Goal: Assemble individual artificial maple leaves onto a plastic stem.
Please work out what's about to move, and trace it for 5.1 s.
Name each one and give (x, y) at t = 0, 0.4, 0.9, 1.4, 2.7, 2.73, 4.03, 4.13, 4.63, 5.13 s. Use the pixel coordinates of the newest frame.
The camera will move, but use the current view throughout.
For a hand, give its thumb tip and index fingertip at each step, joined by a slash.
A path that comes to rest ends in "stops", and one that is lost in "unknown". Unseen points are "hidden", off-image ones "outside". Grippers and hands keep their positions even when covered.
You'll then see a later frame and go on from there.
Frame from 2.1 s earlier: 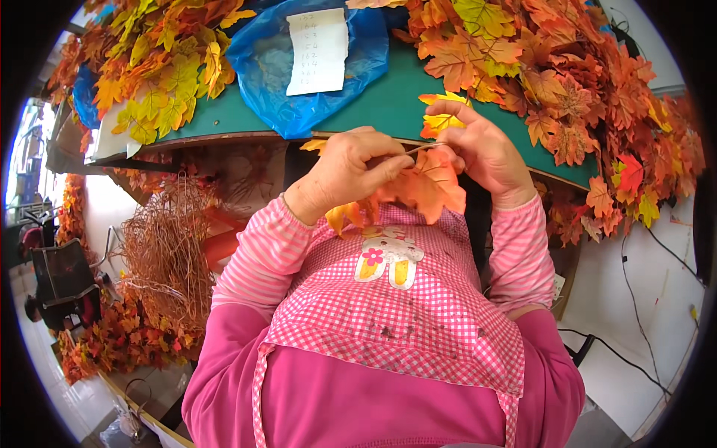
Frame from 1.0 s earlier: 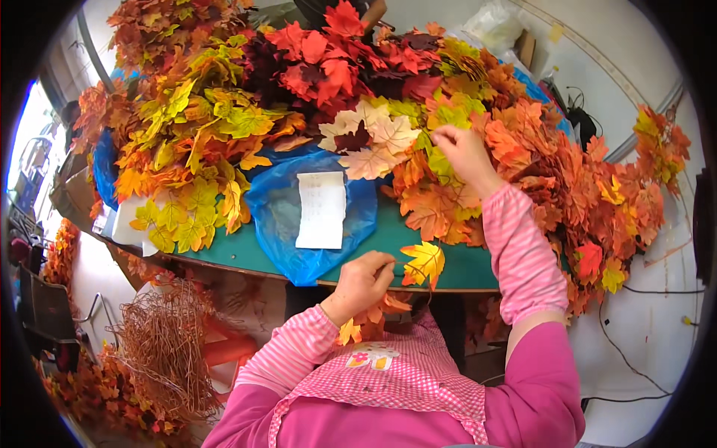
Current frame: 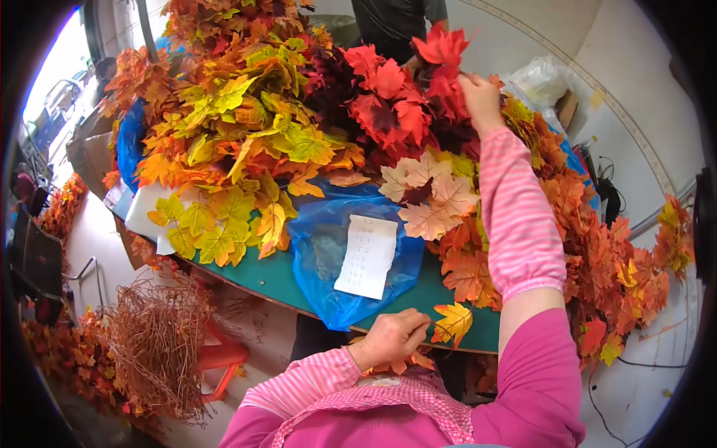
plastic stem with maple leaves: (398, 358) (399, 358) (399, 358) (399, 358) (409, 366) (408, 366) (404, 368) (404, 368) (399, 379) (407, 369)
dark maroon leaf sprig: (479, 97) (483, 99) (477, 96) (468, 96) (448, 342) (447, 342) (433, 352) (432, 355) (430, 374) (429, 365)
bunch of red leaves: (445, 73) (465, 153) (464, 159) stops
left hand: (425, 327)/(428, 320) (425, 328)/(427, 322) (424, 326)/(427, 320) (422, 325)/(429, 319) (429, 329)/(429, 328) (429, 329)/(429, 328) (423, 329)/(422, 331) (416, 330)/(418, 342) (409, 363)/(410, 360) (416, 356)/(420, 348)
right hand: (462, 76)/(464, 73) (491, 175)/(487, 162) (447, 119)/(451, 115) (501, 121)/(505, 119) (446, 321)/(441, 320) (446, 322)/(440, 320) (438, 327)/(437, 326) (432, 340)/(437, 334) (449, 345)/(436, 339) (441, 346)/(437, 338)

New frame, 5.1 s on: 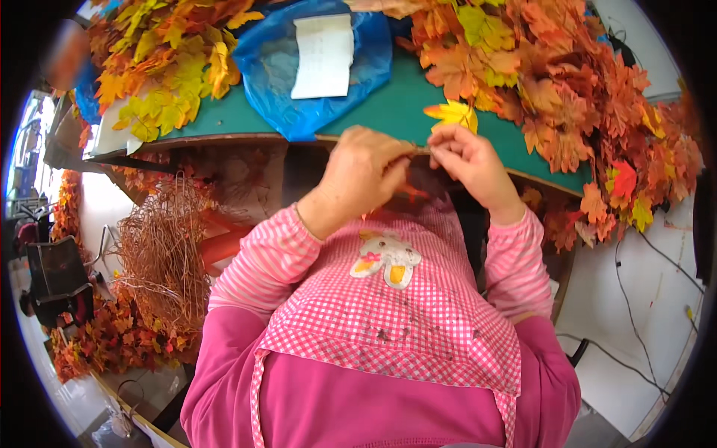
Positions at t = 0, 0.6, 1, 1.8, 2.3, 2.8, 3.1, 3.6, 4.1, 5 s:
dark maroon leaf sprig: (426, 179) (431, 180) (436, 167) (431, 168) (432, 169) hidden hidden hidden hidden hidden
yellow-green leaf sprig: hidden outside outside outside outside (464, 130) (444, 131) (440, 129) (440, 130) (431, 142)
left hand: (405, 164)/(408, 153) (410, 146)/(413, 137) (405, 136)/(410, 129) (410, 138)/(414, 130) (411, 137)/(415, 130) (415, 130)/(417, 125) (413, 125)/(415, 118) (413, 125)/(414, 118) (413, 126)/(414, 119) (398, 127)/(407, 129)
right hand: (436, 151)/(430, 142) (433, 147)/(431, 137) (494, 87)/(491, 82) (489, 13)/(494, 17) (547, 13)/(542, 10) (459, 111)/(454, 106) (442, 118)/(437, 112) (441, 114)/(436, 110) (441, 115)/(437, 110) (454, 106)/(439, 93)

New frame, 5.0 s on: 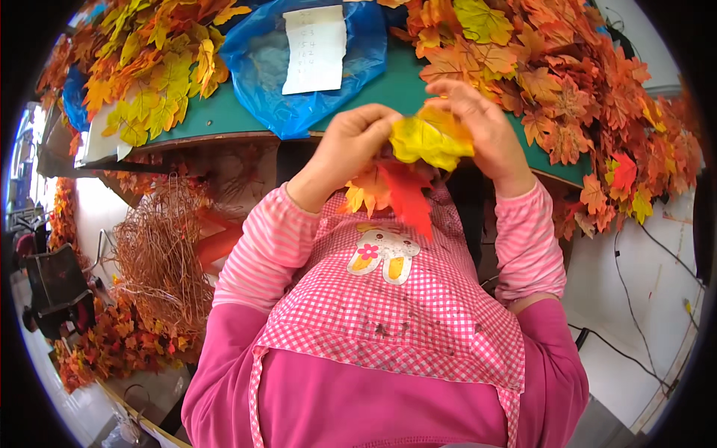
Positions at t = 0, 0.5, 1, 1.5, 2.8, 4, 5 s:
plastic stem with maple leaves: (390, 179) (403, 173) (395, 177) (387, 182) (369, 173) (377, 150) (374, 157)
yellow leaf with orange tips: (460, 109) (460, 109) (460, 109) (460, 109) (493, 105) (504, 120) (504, 120)
yellow-green leaf sprig: (431, 139) (390, 98) (432, 122) (354, 140) (351, 130) (358, 96) (351, 99)
orange leaf sprig: (453, 65) (453, 65) (453, 65) (453, 65) (453, 65) (459, 71) (526, 108)
left hand: (394, 121)/(405, 123) (390, 116)/(397, 113) (400, 152)/(394, 111) (405, 160)/(420, 135) (424, 181)/(420, 179) (422, 126)/(424, 121) (419, 120)/(420, 116)
right hand: (453, 99)/(437, 85) (459, 113)/(446, 115) (446, 116)/(435, 120) (432, 148)/(422, 117) (509, 100)/(506, 86) (495, 79)/(493, 73) (513, 81)/(508, 79)

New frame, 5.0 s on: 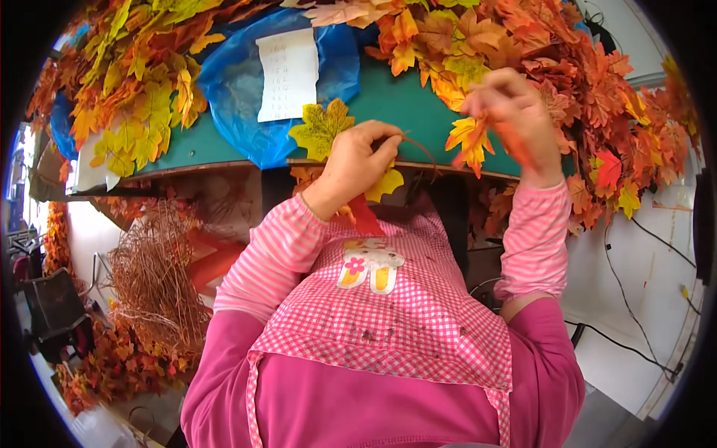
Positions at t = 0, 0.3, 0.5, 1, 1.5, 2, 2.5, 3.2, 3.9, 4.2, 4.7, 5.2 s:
plastic stem with maple leaves: (353, 179) (351, 181) (351, 181) (351, 181) (354, 185) (358, 178) (364, 199) (352, 194) (369, 195) (376, 193) (375, 173) (361, 180)
yellow-green leaf sprig: (323, 129) (323, 130) (323, 130) (323, 129) (325, 141) (302, 141) (368, 237) (303, 193) (320, 192) (323, 190) (376, 216) (370, 218)
orange leaf sprig: (499, 123) (434, 158) (431, 156) (432, 157) (426, 123) (408, 121) (387, 159) (380, 165) (401, 179) (406, 180) (386, 133) (361, 125)
dark maroon leaf sprig: hidden hidden hidden hidden hidden hidden hidden hidden hidden (465, 9) (498, 26) (383, 161)
red maple leaf: hidden hidden hidden hidden hidden hidden hidden hidden hidden hidden (422, 152) (317, 148)
left hand: (395, 139)/(396, 134) (395, 142)/(396, 135) (395, 142)/(397, 135) (396, 139)/(394, 133) (385, 136)/(389, 139) (378, 143)/(380, 131) (390, 173)/(387, 187) (378, 179)/(378, 188) (394, 190)/(393, 198) (399, 192)/(397, 198) (380, 147)/(387, 160) (369, 139)/(374, 154)
right hand: (486, 95)/(481, 93) (425, 130)/(419, 124) (422, 128)/(417, 124) (422, 131)/(419, 125) (459, 93)/(425, 96) (445, 117)/(442, 128) (404, 127)/(403, 134) outside outside outside (506, 19)/outside (384, 139)/(383, 122)

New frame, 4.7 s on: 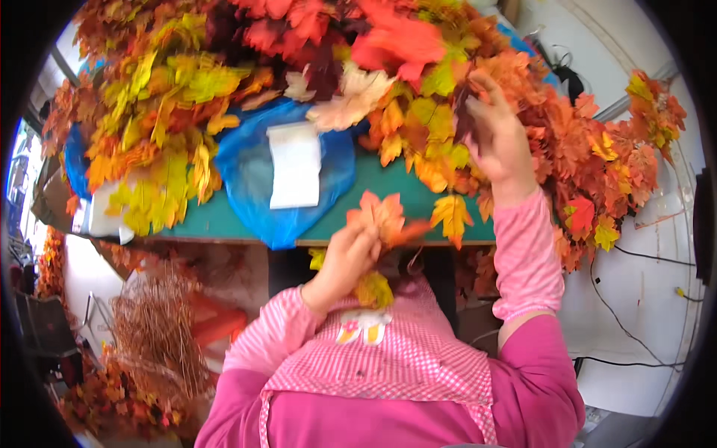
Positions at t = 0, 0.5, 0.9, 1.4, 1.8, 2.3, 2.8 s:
orange leaf sprig: (378, 218) (358, 210) (370, 223) (363, 221) (364, 212) (361, 211) (357, 215)
dark maroon leaf sprig: (467, 115) (376, 242) (373, 235) (413, 237) (405, 265) (407, 256) (386, 259)
red maple leaf: (409, 232) (319, 231) (315, 229) (377, 169) hidden hidden hidden
right hand: (473, 109)/(468, 84) (376, 224)/(375, 209) (363, 212)/(365, 205) (408, 197)/(410, 195) (400, 233)/(397, 229) (399, 226)/(396, 222) (386, 233)/(386, 229)

